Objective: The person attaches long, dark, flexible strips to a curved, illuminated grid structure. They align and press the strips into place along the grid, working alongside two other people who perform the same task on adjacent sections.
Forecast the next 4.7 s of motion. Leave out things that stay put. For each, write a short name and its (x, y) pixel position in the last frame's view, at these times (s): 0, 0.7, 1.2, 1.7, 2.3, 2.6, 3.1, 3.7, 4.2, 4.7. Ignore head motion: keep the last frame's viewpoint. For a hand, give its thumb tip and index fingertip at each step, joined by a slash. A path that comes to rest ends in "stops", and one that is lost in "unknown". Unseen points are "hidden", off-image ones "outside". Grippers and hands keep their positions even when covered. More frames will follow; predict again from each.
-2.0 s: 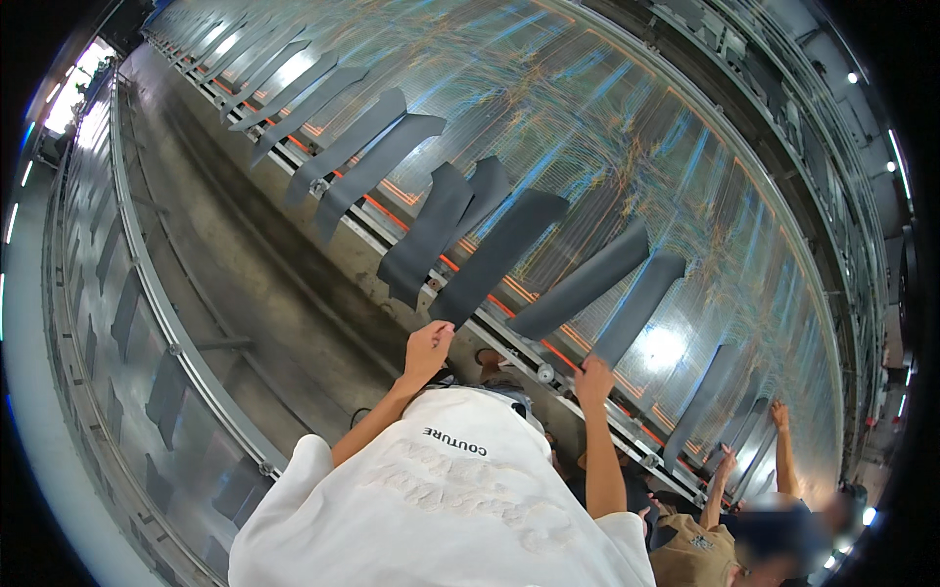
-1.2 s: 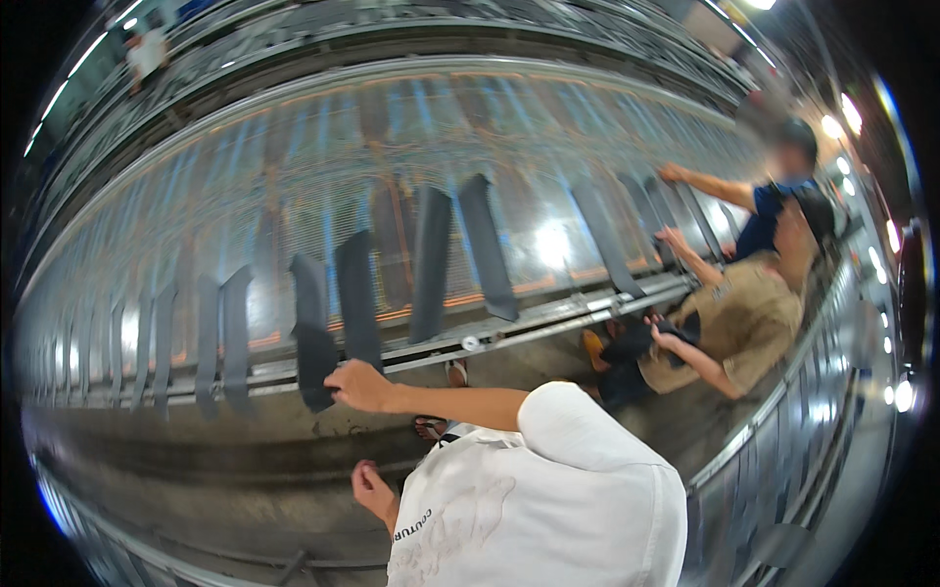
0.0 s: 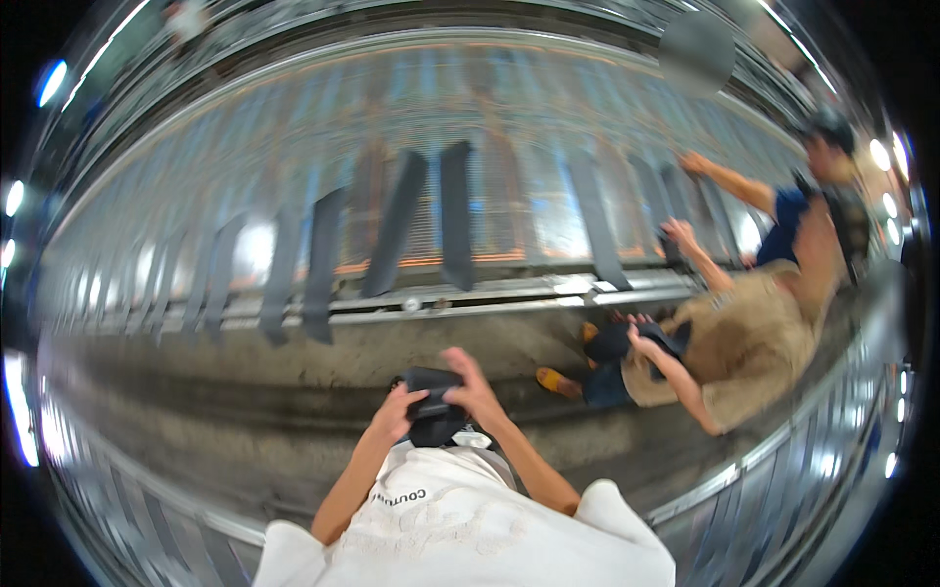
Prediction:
dark flexible strip: (430, 402) (452, 436) (380, 433) (267, 434) (207, 412) (196, 408) hidden hidden hidden hidden
dark flexible strip: (144, 292) (144, 292) (144, 292) (144, 292) (144, 292) (144, 292) (144, 292) (144, 292) (149, 280) (121, 274)
left hand: (423, 392)/(426, 381) (451, 436)/(448, 424) (368, 434)/(368, 425) (265, 431)/(268, 432) (211, 414)/(214, 417) (203, 416)/(206, 417) (173, 403)/(178, 402) (146, 345)/(150, 344) (149, 303)/(153, 310) (135, 266)/(144, 270)
right hand: (451, 391)/(452, 360) (486, 431)/(465, 418) (401, 431)/(405, 427) (275, 436)/(279, 431) (221, 419)/(224, 408) (208, 419)/(215, 406) (165, 347)/(171, 344) (180, 303)/(187, 300) (154, 302)/(163, 307) (109, 298)/(113, 300)

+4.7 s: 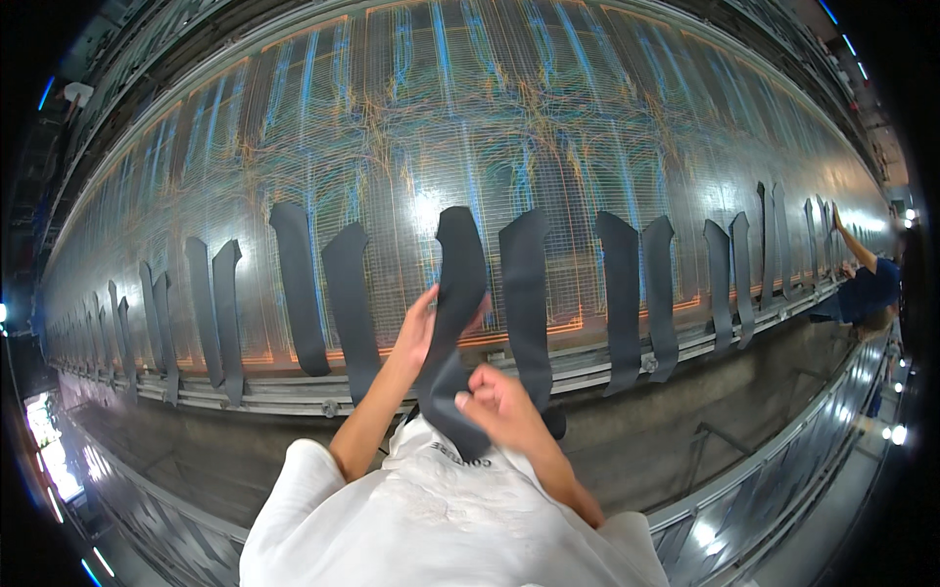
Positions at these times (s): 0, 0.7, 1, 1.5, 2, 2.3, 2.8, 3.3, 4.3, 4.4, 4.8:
dark flexible strip: (452, 323) (456, 273) stops
left hand: (436, 287)/(468, 291) (453, 191)/(431, 199) (459, 196)/(425, 193) (458, 196)/(422, 192) stops
right hand: (462, 394)/(470, 391) (478, 347)/(482, 346) (485, 341)/(490, 340) (482, 341)/(488, 341) (482, 342)/(488, 342) (486, 352)/(488, 359) stops

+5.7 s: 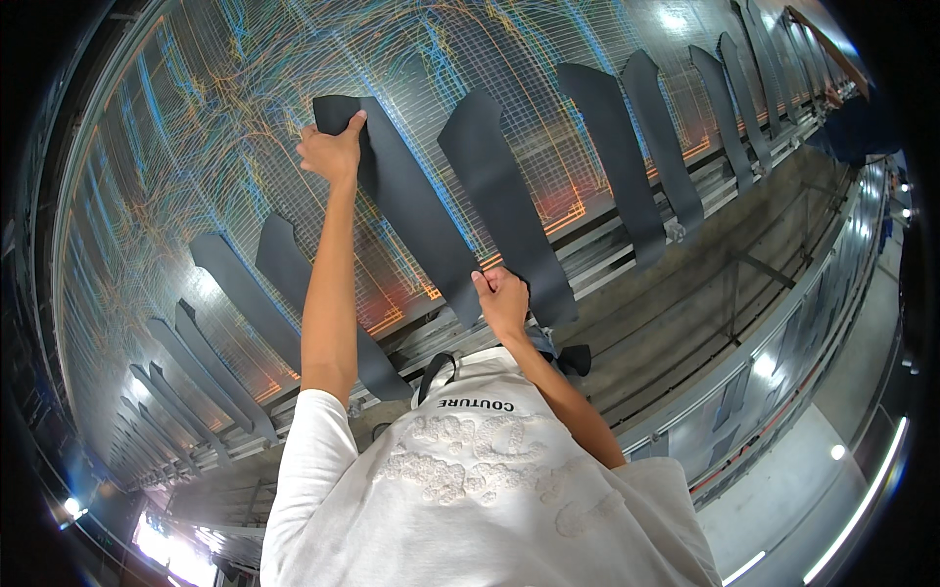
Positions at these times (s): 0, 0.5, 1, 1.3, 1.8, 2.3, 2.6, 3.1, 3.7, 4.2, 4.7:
dark flexible strip: (408, 208) (409, 210) (413, 210) (402, 200) (413, 205) (401, 188) stops
dark flexible strip: (617, 161) (617, 161) (617, 161) (617, 161) (617, 161) (617, 161) (617, 161) (597, 150) (605, 204) (582, 172) (576, 131)
left hand: (370, 112)/(313, 131) (369, 113)/(320, 130) (375, 118)/(344, 98) (457, 236)/(433, 196) (404, 144)/(378, 108) (480, 283)/(468, 239) (478, 288)/(470, 244) (504, 260)/(487, 241) (594, 100)/(598, 98) (567, 57)/(536, 66) (544, 28)/(497, 32)
right hand: (476, 274)/(484, 284) (476, 274)/(484, 284) (478, 272)/(497, 275) (479, 273)/(497, 274) (517, 279)/(530, 280) (543, 267)/(561, 257) (575, 255)/(594, 244) (644, 238)/(660, 238) (699, 287)/(700, 284) (665, 245)/(667, 244) (653, 187)/(656, 192)

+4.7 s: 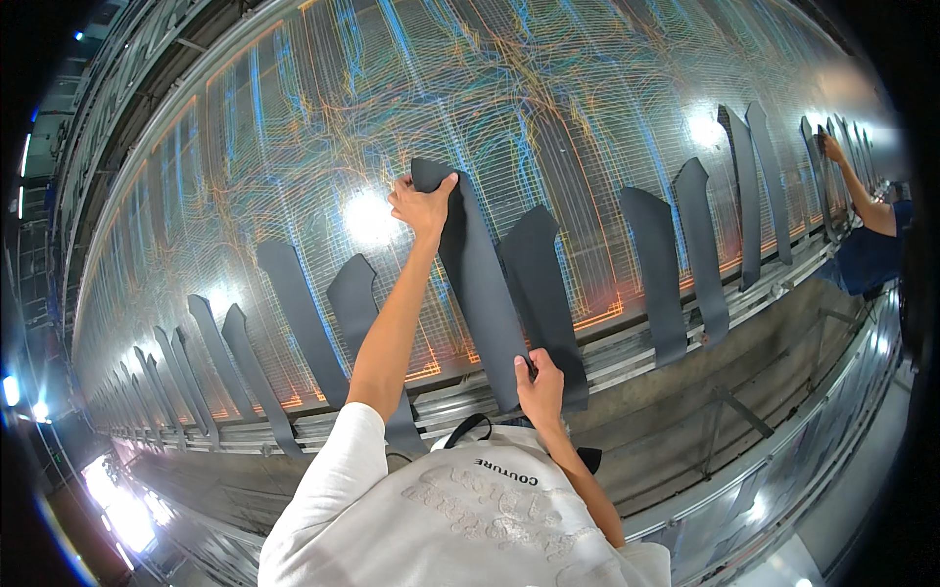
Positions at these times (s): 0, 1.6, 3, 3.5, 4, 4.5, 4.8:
right hand: (521, 358)/(528, 362) (510, 350)/(515, 359) (534, 353)/(551, 358) (564, 335)/(571, 343) (569, 343)/(583, 346) (521, 364)/(534, 363) (521, 358)/(525, 367)

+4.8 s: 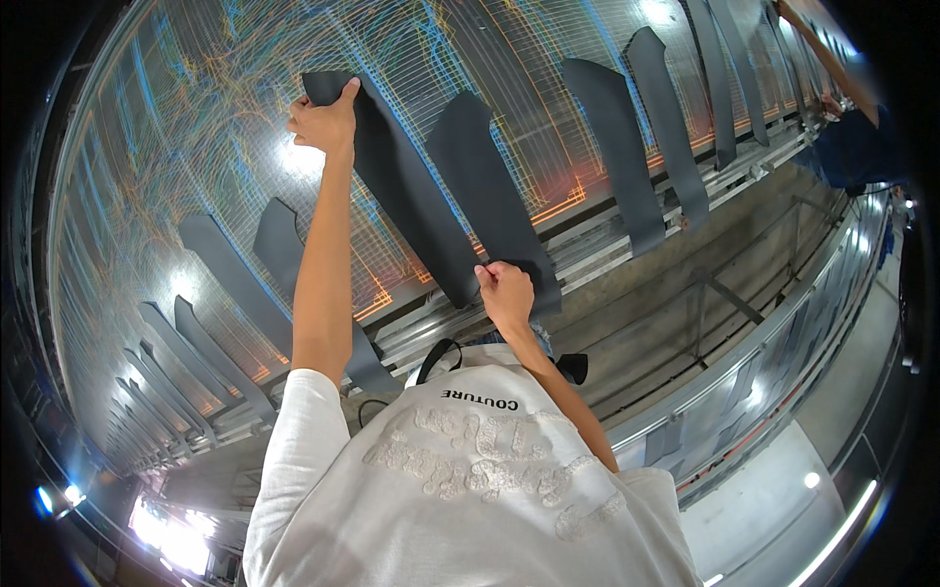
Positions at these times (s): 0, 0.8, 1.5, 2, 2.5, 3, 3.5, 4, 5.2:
dark flexible strip: (404, 191) (398, 181) (393, 169) (374, 178) stops
dark flexible strip: (618, 153) (618, 153) (620, 154) (616, 202) (611, 164) (587, 101) (599, 95) (597, 98) (589, 102)
left hand: (359, 82)/(311, 101) (443, 181)/(410, 142) (491, 278)/(442, 216) (594, 171)/(605, 195) (566, 46)/(548, 54) (545, 14)/(485, 22) (557, 13)/(496, 18) (546, 14)/(494, 18) (543, 11)/(487, 18)
right hand: (480, 268)/(486, 277) (477, 269)/(492, 271) (642, 237)/(657, 237) (648, 257)/(650, 258) (677, 231)/(677, 237) (648, 161)/(650, 170) (648, 161)/(652, 171) (641, 165)/(645, 179) (633, 176)/(634, 194)

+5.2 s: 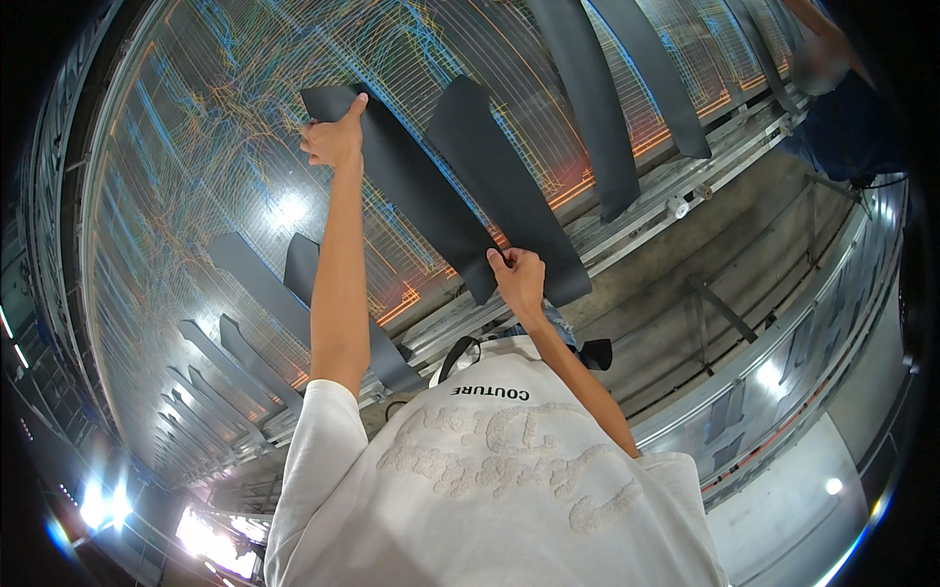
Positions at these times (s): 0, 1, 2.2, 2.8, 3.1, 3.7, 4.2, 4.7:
dark flexible strip: (417, 194) (409, 183) (405, 147) stops
dark flexible strip: (595, 100) (595, 100) (593, 114) (588, 86) (586, 86) (588, 84) (579, 92) (569, 91)
left hand: (367, 99)/(326, 124) (487, 226)/(453, 188) (539, 5)/(537, 12) outside/(511, 14) outside/(510, 13) outside/(524, 16) outside/(504, 12) outside/(499, 11)
right hand: (492, 251)/(500, 267) (507, 240)/(527, 245) (694, 212)/(694, 212) (668, 159)/(674, 166) (667, 159)/(672, 166) (669, 157)/(675, 166) (653, 160)/(667, 163) (645, 162)/(669, 159)

